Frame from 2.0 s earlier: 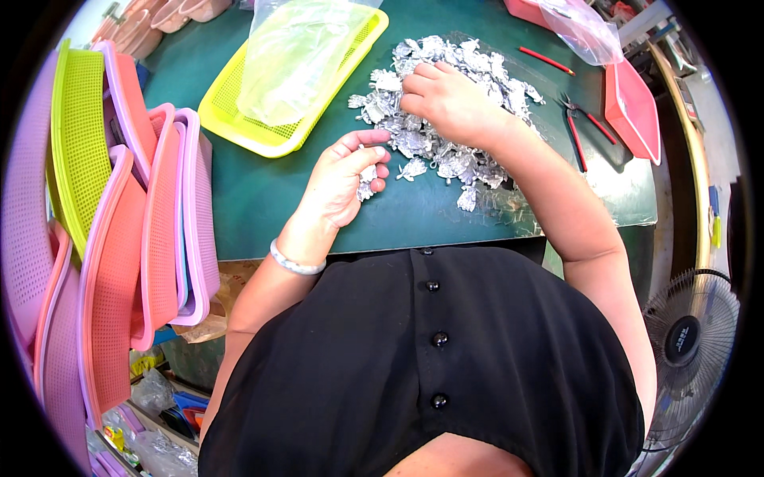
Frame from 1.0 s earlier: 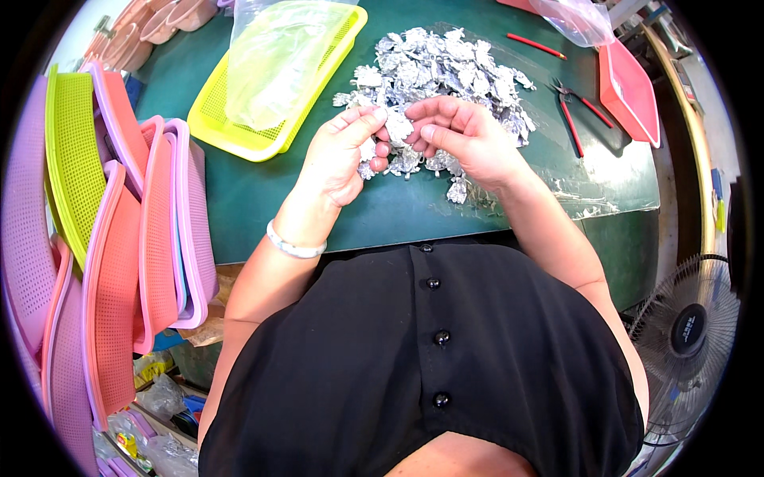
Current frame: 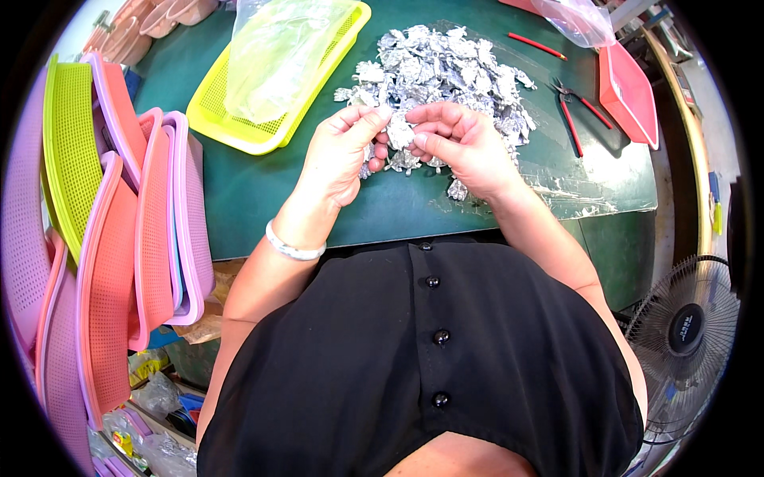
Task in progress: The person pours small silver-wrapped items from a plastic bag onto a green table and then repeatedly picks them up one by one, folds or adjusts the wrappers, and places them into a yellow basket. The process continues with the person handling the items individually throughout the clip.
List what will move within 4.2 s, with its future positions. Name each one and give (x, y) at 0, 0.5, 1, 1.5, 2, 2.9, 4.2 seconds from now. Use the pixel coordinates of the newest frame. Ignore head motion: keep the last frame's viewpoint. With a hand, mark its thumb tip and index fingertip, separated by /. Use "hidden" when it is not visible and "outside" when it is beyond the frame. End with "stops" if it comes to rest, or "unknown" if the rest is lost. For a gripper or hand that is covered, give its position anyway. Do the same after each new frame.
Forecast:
handful of small silver pieces: (366, 161) (369, 159) (360, 161) (360, 167) (368, 163) (385, 156) (378, 156)
small silver turtle-shaped piece: (400, 131) (390, 137) (366, 141) hidden hidden hidden hidden
small silver turtle-shaped piece: hidden hidden hidden hidden (421, 106) (422, 123) (398, 136)
left hand: (385, 109)/(384, 121) (373, 114)/(389, 116) (348, 116)/(370, 113) (371, 131)/(379, 120) (403, 96)/(405, 101) (405, 107)/(406, 116) (368, 116)/(393, 109)
right hand: (419, 136)/(409, 118) (417, 145)/(407, 118) (435, 131)/(430, 108) (428, 92)/(424, 69) (442, 99)/(439, 76) (444, 132)/(435, 107) (424, 155)/(428, 115)

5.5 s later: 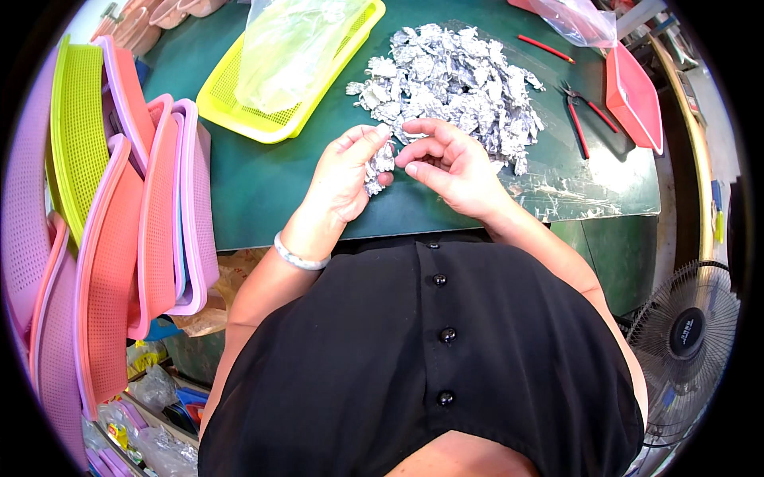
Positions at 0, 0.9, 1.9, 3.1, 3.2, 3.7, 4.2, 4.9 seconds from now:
clear plastic bag: (295, 50) (295, 50) (302, 38) outside outside (246, 24) (260, 35) outside
handful of small silver pieces: (378, 167) (367, 168) (304, 195) (260, 20) (265, 15) (261, 29) (286, 70) (298, 77)
left hand: (380, 127)/(380, 137) (365, 131)/(378, 138) (320, 177)/(324, 160) outside outside outside (258, 10)/(240, 41) outside
right hand: (413, 167)/(405, 132) (415, 136)/(406, 110) outside (313, 52)/(283, 38) (311, 61)/(280, 50) (313, 53)/(295, 43) (338, 7)/outside outside

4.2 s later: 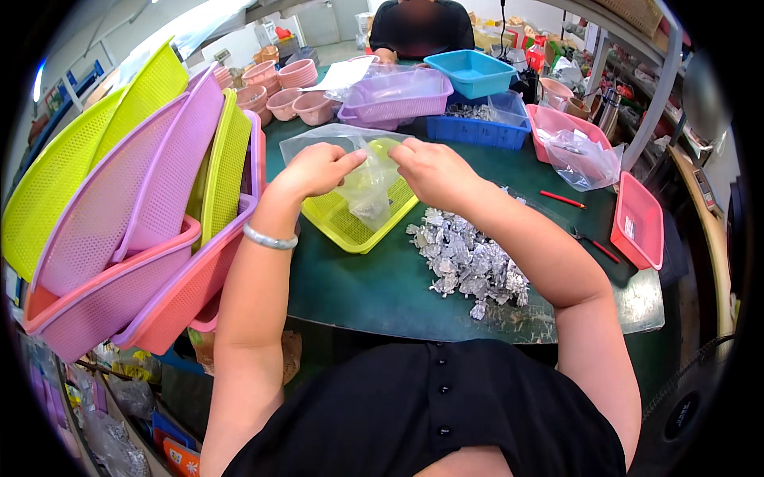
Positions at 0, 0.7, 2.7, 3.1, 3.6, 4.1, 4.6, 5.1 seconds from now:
clear plastic bag: (358, 173) (361, 147) (334, 165) stops
handful of small silver pieces: (370, 205) (377, 213) (359, 216) stops
small silver turtle-shaped piece: hidden hidden hidden (428, 273) (429, 273) (442, 272) (457, 268) (465, 270)
left hand: (362, 158)/(344, 173) (330, 103)/(335, 103) (395, 255)/(391, 246) (409, 289)/(410, 277) (432, 280)/(426, 267) (430, 275)/(428, 275) (446, 251)/(447, 260) (457, 250)/(456, 261)
right hand: (410, 172)/(401, 163) (393, 86)/(390, 78) (436, 266)/(424, 254) (447, 274)/(428, 263) (465, 266)/(448, 246) (469, 269)/(460, 246) (471, 273)/(466, 252) (480, 278)/(474, 257)

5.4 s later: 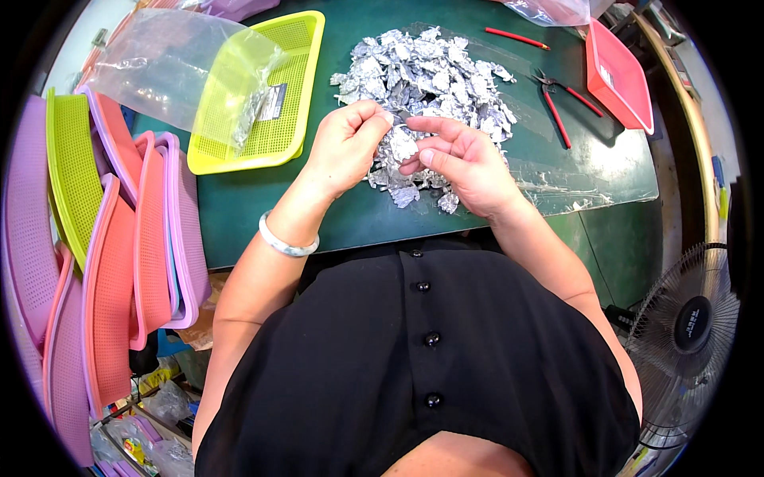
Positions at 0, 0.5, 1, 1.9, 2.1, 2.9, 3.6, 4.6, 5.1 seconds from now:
small silver turtle-shaped piece: (401, 144) (400, 147) (400, 150) (395, 153) (395, 153) (374, 153) hidden hidden hidden
left hand: (388, 119)/(391, 130) (388, 120)/(391, 132) (389, 122)/(392, 134) (382, 124)/(387, 135) (381, 123)/(386, 134) (358, 129)/(374, 131) (376, 150)/(380, 149) (364, 131)/(373, 132) (370, 130)/(379, 131)
right hand: (426, 150)/(410, 126) (426, 145)/(404, 130) (422, 146)/(402, 134) (419, 149)/(396, 138) (418, 149)/(396, 137) (421, 151)/(417, 111) (418, 157)/(400, 112) (421, 147)/(414, 112) (421, 144)/(403, 127)

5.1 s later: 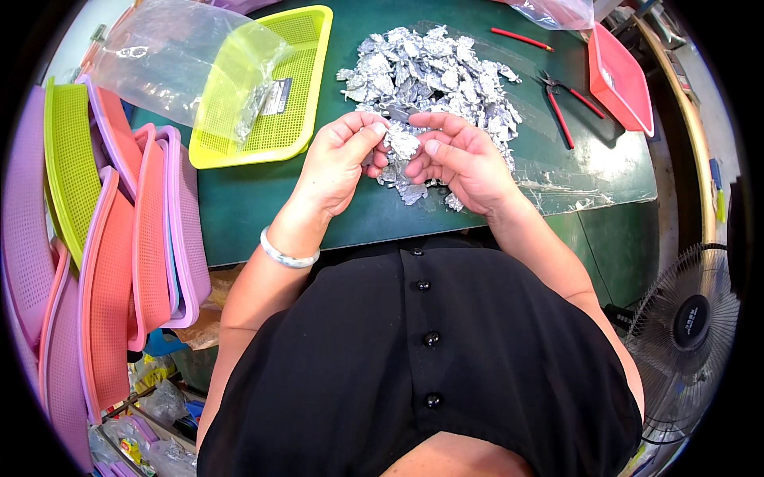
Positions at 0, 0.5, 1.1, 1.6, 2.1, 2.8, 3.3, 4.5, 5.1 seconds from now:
small silver turtle-shaped piece: (402, 143) (403, 143) (387, 164) (294, 192) (288, 187) stops
small silver turtle-shaped piece: hidden hidden hidden hidden hidden (407, 135) (402, 148) (383, 159) hidden
left hand: (380, 126)/(388, 127) (381, 123)/(390, 126) (372, 143)/(379, 147) (282, 173)/(280, 174) (361, 169)/(358, 170) (385, 125)/(390, 142) (387, 129)/(395, 134) (356, 132)/(367, 133) (373, 129)/(383, 125)
right hand: (431, 141)/(412, 123) (426, 145)/(411, 124) (423, 151)/(412, 125) (430, 115)/(416, 88) (430, 113)/(417, 86) (435, 134)/(425, 109) (433, 138)/(420, 117) (424, 123)/(416, 94) (420, 104)/(416, 74)

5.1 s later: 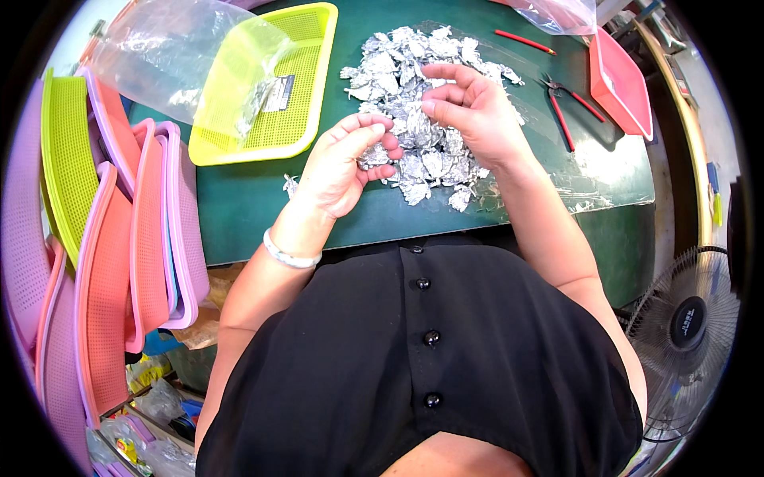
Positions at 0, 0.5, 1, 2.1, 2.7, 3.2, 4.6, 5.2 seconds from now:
small silver turtle-shaped piece: (417, 119) (410, 140) (411, 140) (391, 145) hidden hidden hidden hidden
small silver turtle-shaped piece: hidden hidden hidden hidden hidden (397, 107) (400, 143) (395, 147)
left hand: (379, 128)/(388, 124) (396, 126)/(398, 130) (386, 122)/(394, 127) (368, 120)/(383, 117) (369, 139)/(378, 133) (376, 129)/(376, 123) (382, 125)/(394, 115) (375, 122)/(388, 116)
right hand: (426, 104)/(422, 74) (431, 125)/(420, 99) (430, 146)/(422, 109) (438, 139)/(433, 103) (408, 132)/(396, 103) (412, 117)/(399, 92) (422, 147)/(411, 118) (418, 148)/(407, 121)

